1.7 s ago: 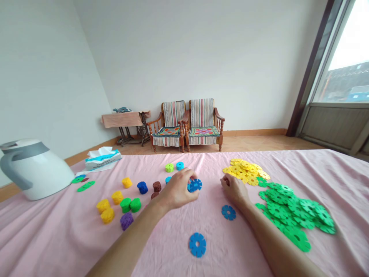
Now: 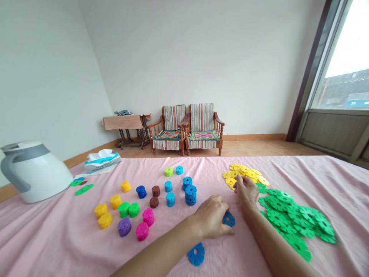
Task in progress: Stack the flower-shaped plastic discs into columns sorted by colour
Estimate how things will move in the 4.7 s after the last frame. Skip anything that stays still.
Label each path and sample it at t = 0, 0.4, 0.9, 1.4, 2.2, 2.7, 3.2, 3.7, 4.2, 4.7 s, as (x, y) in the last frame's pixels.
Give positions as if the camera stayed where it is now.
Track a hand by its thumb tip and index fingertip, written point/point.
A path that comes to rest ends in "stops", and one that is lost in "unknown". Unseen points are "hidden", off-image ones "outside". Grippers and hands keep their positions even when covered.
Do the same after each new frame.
blue flower disc: (228, 220) (229, 221) (187, 174) (187, 179) stops
blue flower disc: (196, 254) (196, 254) (196, 254) (196, 254) (196, 254) (196, 254) (195, 243) (191, 187) (190, 189) (190, 190)
left hand: (237, 236)/(230, 216) (233, 235)/(230, 220) (188, 179)/(191, 172) (186, 182)/(190, 175) (187, 182)/(191, 174) (196, 269)/(199, 242) (193, 254)/(197, 238) (191, 193)/(194, 185) (189, 195)/(191, 188) (189, 195)/(192, 189)
right hand: (238, 175)/(234, 181) (235, 176)/(233, 181) (233, 177)/(231, 183) stops

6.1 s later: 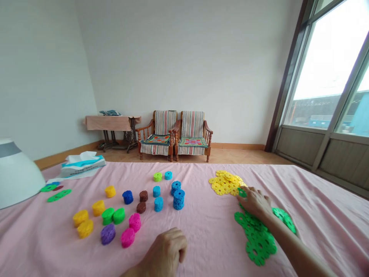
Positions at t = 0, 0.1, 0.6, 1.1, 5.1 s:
pile of green flower discs: (262, 227) (263, 227) (263, 230) (268, 231) (277, 207)
pile of yellow flower discs: (227, 183) (227, 183) (227, 183) (227, 183) (219, 204)
right hand: (238, 195)/(241, 188) (239, 196)/(240, 190) (246, 201)/(247, 206) (234, 211)/(237, 209) (229, 206)/(218, 200)

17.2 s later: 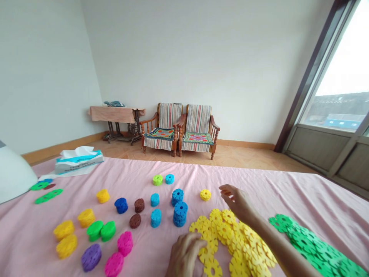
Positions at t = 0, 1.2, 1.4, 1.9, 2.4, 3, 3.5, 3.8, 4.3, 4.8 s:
yellow flower disc: hidden hidden hidden hidden hidden hidden (229, 216) (227, 209) (206, 191) (205, 192)
left hand: (200, 273)/(207, 246) (206, 205)/(195, 190) (203, 204)/(193, 190) (202, 204)/(193, 189) (203, 208)/(193, 189) (206, 198)/(201, 191) stops
right hand: (223, 195)/(218, 190) (219, 197)/(212, 186) (218, 199)/(211, 188) (216, 202)/(209, 191) (220, 201)/(213, 189) (233, 206)/(228, 203) (233, 227)/(228, 212) (229, 210)/(229, 209) (208, 191)/(211, 191) (227, 198)/(226, 197)

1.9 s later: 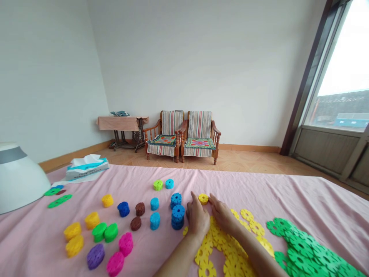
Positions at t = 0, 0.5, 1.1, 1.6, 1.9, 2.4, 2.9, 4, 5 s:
yellow flower disc: hidden hidden hidden (226, 220) (224, 213) (204, 195) (203, 196) hidden hidden
left hand: (200, 207)/(191, 193) (201, 212)/(191, 193) (204, 202)/(200, 195) (203, 203)/(201, 198) (204, 203)/(201, 197) (204, 201)/(202, 197) (204, 202)/(201, 196) (204, 202)/(201, 197) (213, 198)/(214, 186)
right hand: (214, 206)/(207, 195) (218, 205)/(212, 193) (230, 210)/(226, 207) (229, 231)/(225, 216) (225, 213)/(225, 212) (206, 195)/(208, 195) (225, 202)/(223, 201) (207, 193)/(207, 193) (228, 222)/(225, 220)

